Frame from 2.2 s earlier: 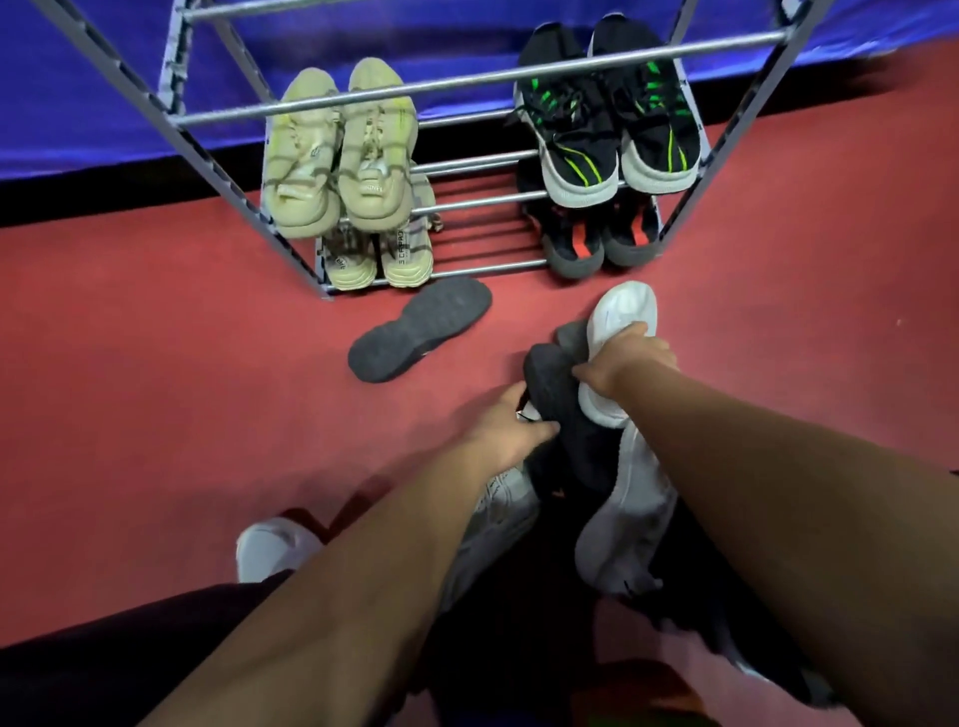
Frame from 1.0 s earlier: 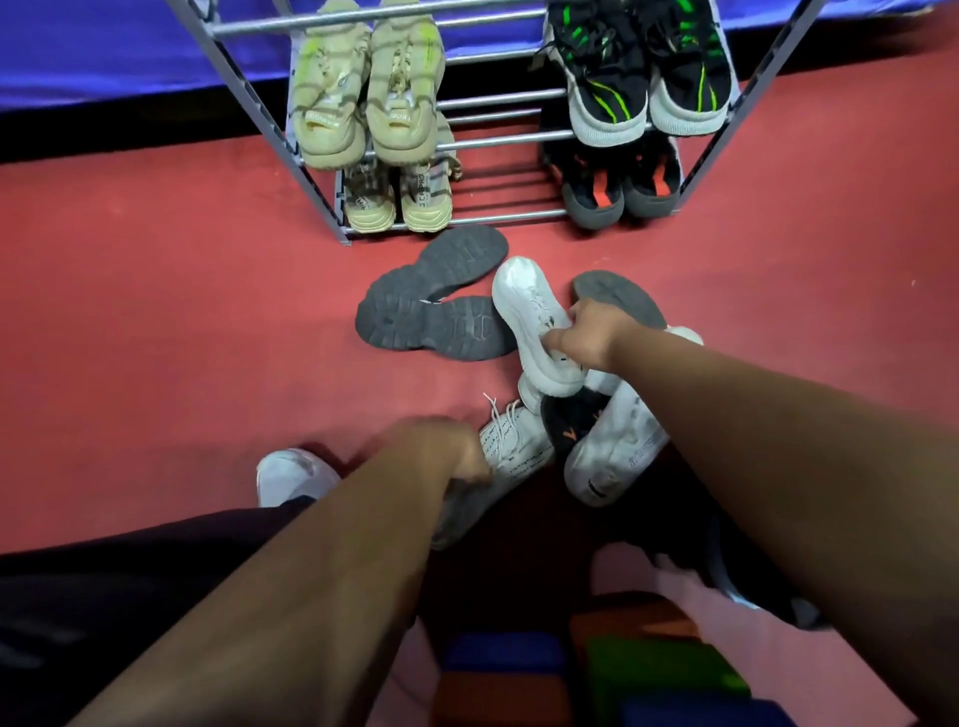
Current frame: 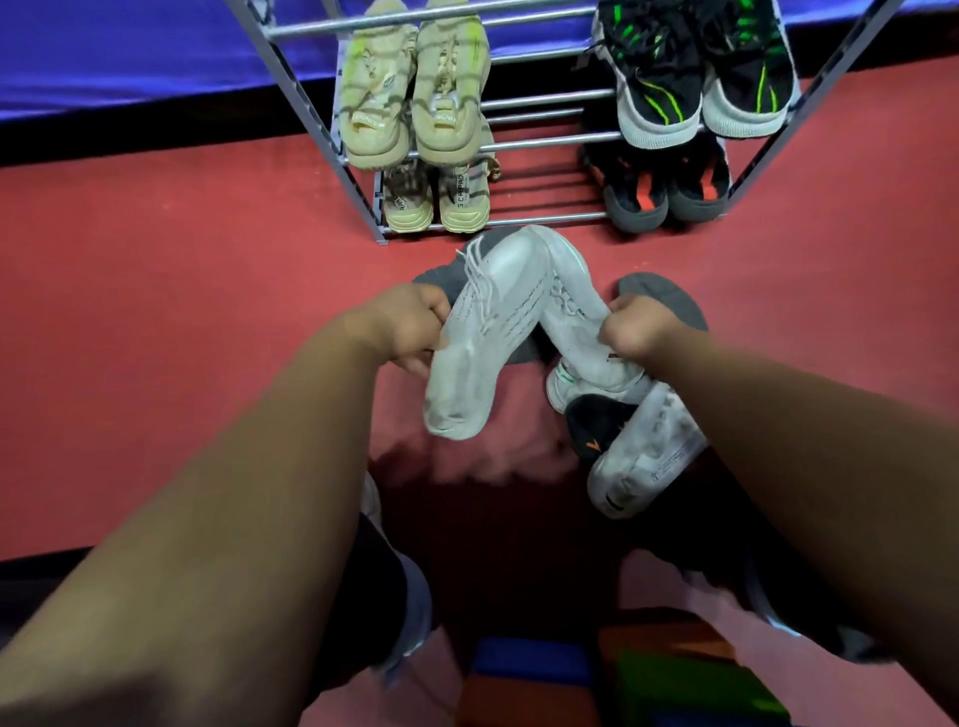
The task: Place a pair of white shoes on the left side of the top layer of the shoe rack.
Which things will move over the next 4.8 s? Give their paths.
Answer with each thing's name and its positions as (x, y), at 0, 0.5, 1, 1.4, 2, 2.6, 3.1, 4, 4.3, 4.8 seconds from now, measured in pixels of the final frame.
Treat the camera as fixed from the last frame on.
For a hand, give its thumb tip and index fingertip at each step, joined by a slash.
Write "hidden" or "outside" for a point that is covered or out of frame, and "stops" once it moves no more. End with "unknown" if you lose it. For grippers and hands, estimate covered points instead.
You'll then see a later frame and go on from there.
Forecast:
white sneaker with black label: (578, 307) (608, 272) (685, 281) (685, 281) (685, 281) (685, 281) (685, 281) (685, 281) (685, 281) (638, 280)
white sneaker with black label: (650, 448) (650, 448) (661, 440) (678, 391) (609, 290) (613, 291) (611, 287) (591, 291) (549, 293) (545, 285)
white perforated lace-up shoe: (484, 330) (518, 335) (528, 320) (528, 320) (528, 320) (525, 320) (523, 320) (527, 310) (479, 273) (449, 279)
left hand: (432, 353)/(449, 339) (487, 375)/(489, 380) (633, 441)/(597, 445) (660, 435)/(660, 417) (584, 341)/(600, 319) (533, 369)/(484, 349) (545, 408)/(469, 338) (550, 389)/(498, 358) (519, 344)/(458, 330) (515, 358)/(511, 310)
right hand: (612, 335)/(605, 337) (632, 312)/(627, 310) (691, 371)/(702, 351) (653, 287)/(663, 305) (648, 288)/(655, 263) (603, 292)/(641, 289) (565, 348)/(644, 276) (585, 345)/(622, 302) (562, 351)/(572, 313) (591, 354)/(649, 328)

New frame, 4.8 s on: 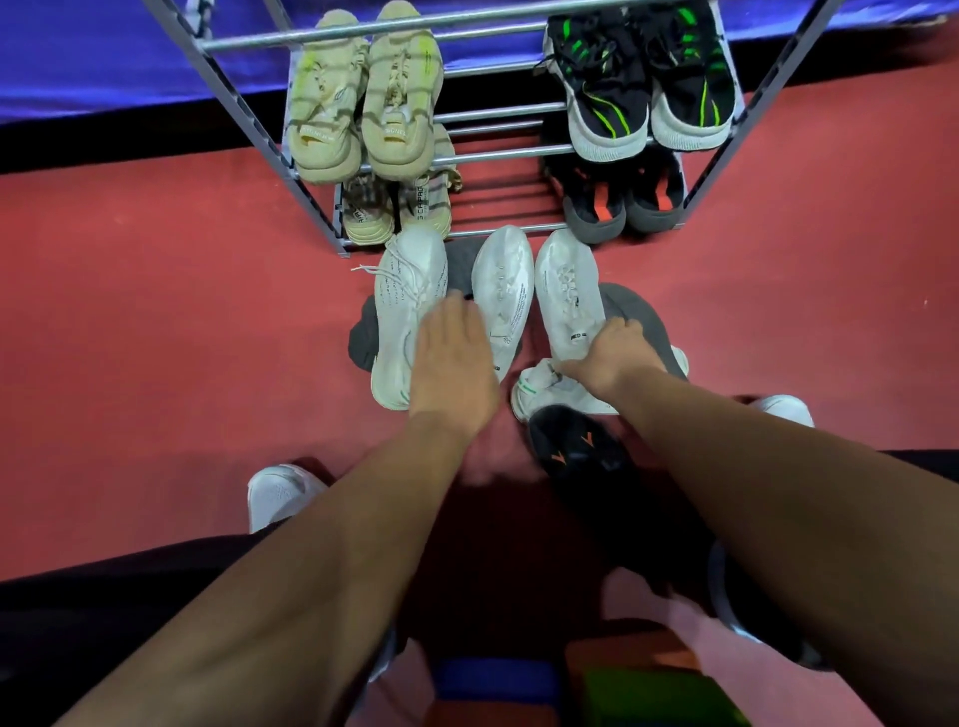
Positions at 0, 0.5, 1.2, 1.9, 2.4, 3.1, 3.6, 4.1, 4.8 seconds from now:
white sneaker with black label: (571, 295) (570, 260) (435, 276) (420, 243) (406, 232) outside outside outside outside
white sneaker with black label: (502, 297) (498, 281) (494, 307) (495, 294) (503, 278) (480, 22) outside outside outside
left hand: (474, 370)/(468, 322) (537, 301)/(545, 323) (404, 322)/(393, 315) (462, 328)/(401, 292) (459, 301)/(394, 270) (290, 53)/(199, 34) outside outside outside
right hand: (551, 364)/(608, 337) (573, 291)/(580, 319) (495, 349)/(527, 337) (463, 358)/(524, 302) (496, 307)/(544, 282) outside/(592, 29) outside outside outside

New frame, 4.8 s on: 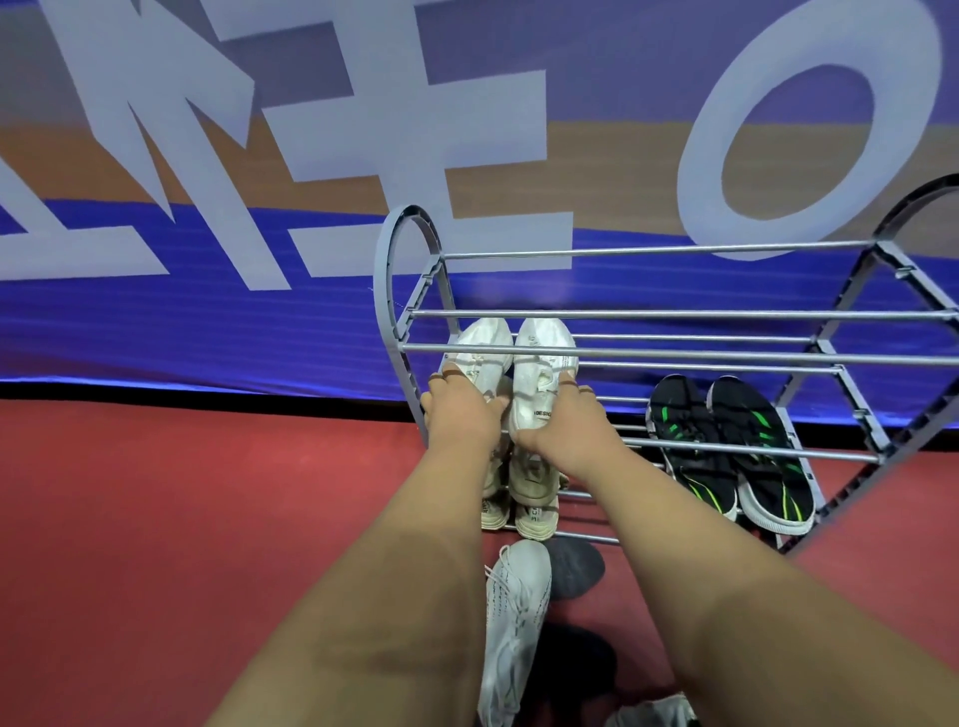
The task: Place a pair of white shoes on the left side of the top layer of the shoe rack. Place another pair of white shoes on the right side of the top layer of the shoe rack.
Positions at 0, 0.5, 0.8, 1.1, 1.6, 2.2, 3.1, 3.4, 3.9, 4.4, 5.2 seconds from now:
white sneaker with black label: (478, 358) (475, 355) (475, 356) (469, 365) (457, 381) stops
white perforated lace-up shoe: (655, 713) (655, 713) (655, 713) (655, 713) (655, 713) outside (611, 618) (621, 670) (620, 643) (594, 630) (595, 630)
left hand: (501, 396)/(448, 373) (478, 406)/(433, 366) (477, 413)/(450, 389) (475, 453)/(454, 421) (551, 654)/(529, 633) outside (558, 635)/(560, 635) outside (510, 695)/(485, 670) (496, 696)/(483, 673) (505, 663)/(457, 635)
right hand: (508, 432)/(555, 389) (525, 426)/(562, 381) (528, 439)/(551, 391) (601, 440)/(587, 428) (682, 653)/(690, 660) outside (664, 623)/(654, 655) (601, 699)/(630, 711) outside/(650, 697) outside/(647, 676) outside/(647, 680)

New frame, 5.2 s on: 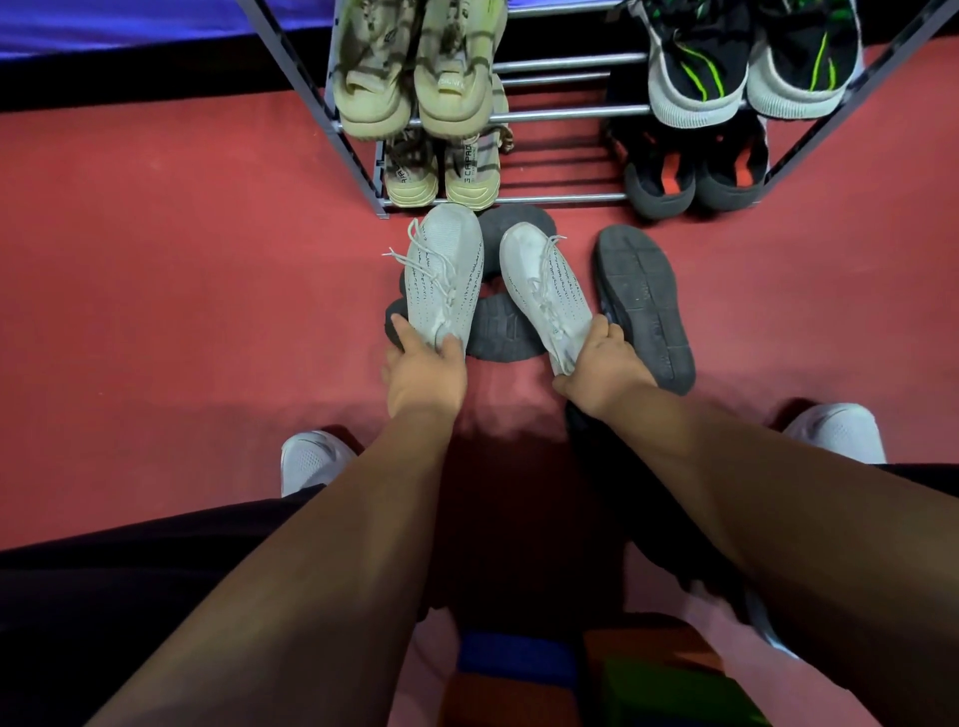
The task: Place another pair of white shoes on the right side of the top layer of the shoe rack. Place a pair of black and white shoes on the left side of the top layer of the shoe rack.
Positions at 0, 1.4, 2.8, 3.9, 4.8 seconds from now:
white perforated lace-up shoe: (442, 282) (569, 81) outside outside outside
white perforated lace-up shoe: (545, 297) (816, 21) outside outside outside
black and orange shoe: (644, 307) (644, 307) (644, 307) (644, 307) (642, 279)
left hand: (444, 335)/(388, 319) (562, 153)/(486, 150) outside outside (452, 351)/(451, 299)
right hand: (554, 380)/(598, 330) outside outside outside (603, 319)/(631, 283)

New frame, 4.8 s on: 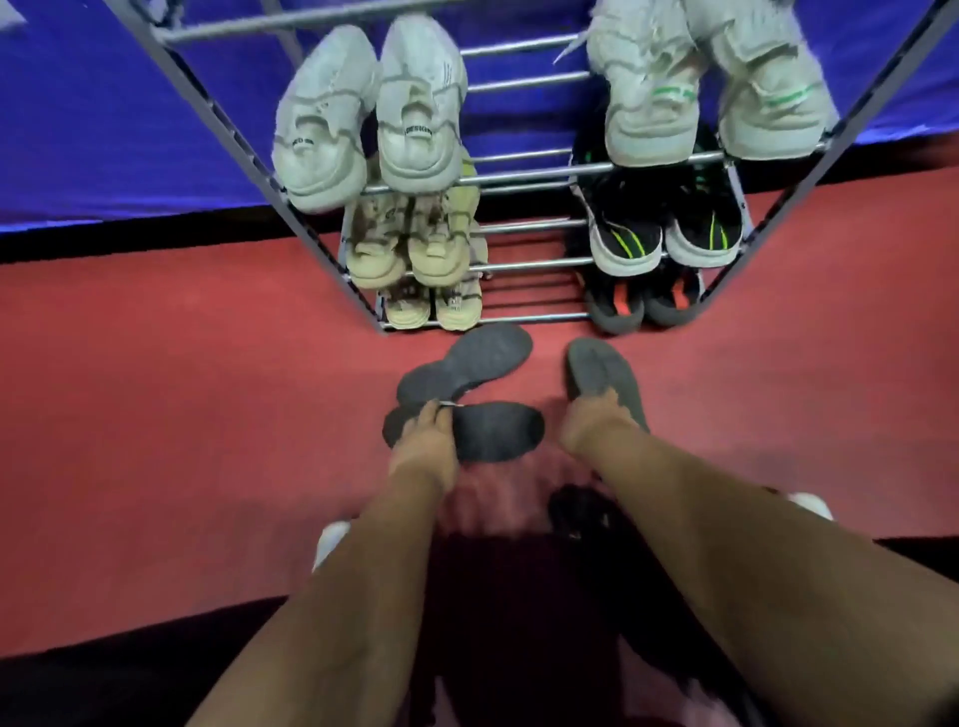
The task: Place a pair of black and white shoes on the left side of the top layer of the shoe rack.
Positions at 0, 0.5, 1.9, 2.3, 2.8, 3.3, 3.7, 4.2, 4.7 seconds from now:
black and white shoe: (472, 430) (475, 452) (520, 445) (518, 446) (518, 446) (518, 447) (490, 438) (526, 401) (535, 411)
black and white shoe: (466, 364) (466, 364) (466, 364) (470, 366) (472, 383) (476, 407) (457, 406) (466, 418) (472, 417)
left hand: (442, 457)/(442, 410) (459, 468)/(440, 448) (507, 452)/(491, 458) (447, 426)/(412, 381) (432, 445)/(416, 417) (475, 474)/(428, 438) (460, 457)/(451, 448) (540, 469)/(499, 445) (495, 484)/(435, 449)
right hand: (572, 425)/(595, 392) (606, 435)/(609, 401) (587, 465)/(623, 428) (565, 447)/(576, 423) (545, 442)/(559, 423) (529, 459)/(547, 443) (503, 469)/(507, 423) (552, 406)/(560, 416) (496, 451)/(575, 415)

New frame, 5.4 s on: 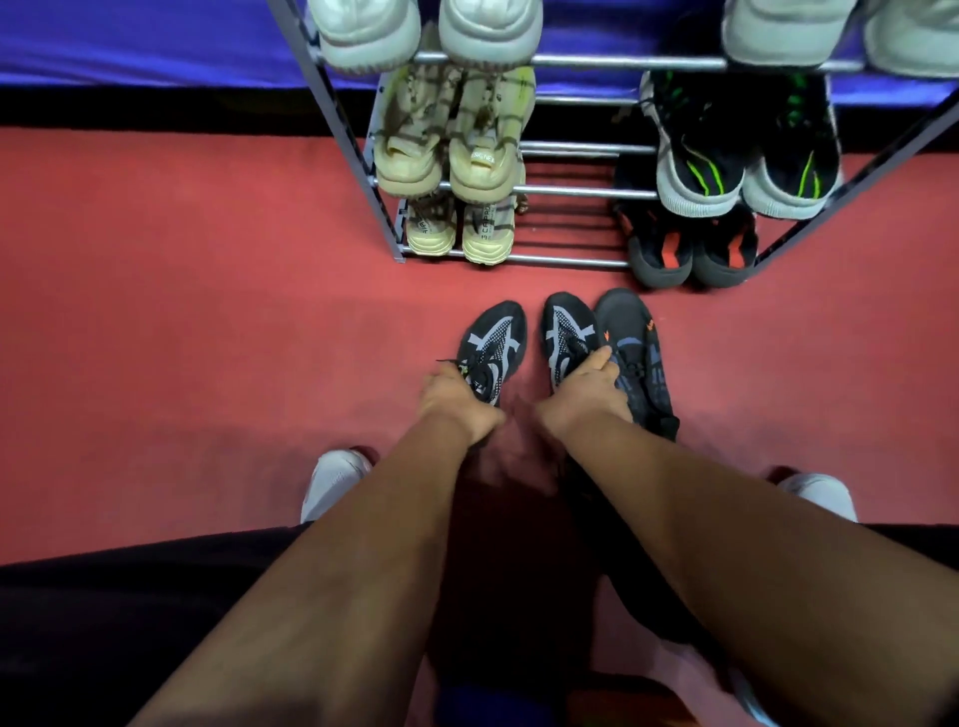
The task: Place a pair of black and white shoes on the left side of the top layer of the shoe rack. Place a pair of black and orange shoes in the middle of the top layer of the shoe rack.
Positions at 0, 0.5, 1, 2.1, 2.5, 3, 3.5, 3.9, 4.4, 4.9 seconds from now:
black and white shoe: (569, 342) (597, 300) outside outside outside outside outside outside hidden hidden
black and white shoe: (490, 354) (490, 334) outside outside outside outside outside outside hidden hidden
black and orange shoe: (599, 517) (599, 517) (599, 517) (599, 517) (599, 517) (599, 517) (599, 517) (599, 517) (599, 517) (623, 500)
left hand: (509, 422)/(447, 378) (488, 345)/(458, 353) outside/(163, 43) outside outside outside outside outside (569, 450)/(548, 456) (595, 471)/(592, 487)
right hand: (535, 402)/(616, 344) (612, 334)/(639, 351) outside outside outside outside outside outside (660, 436)/(676, 430) (604, 552)/(632, 508)

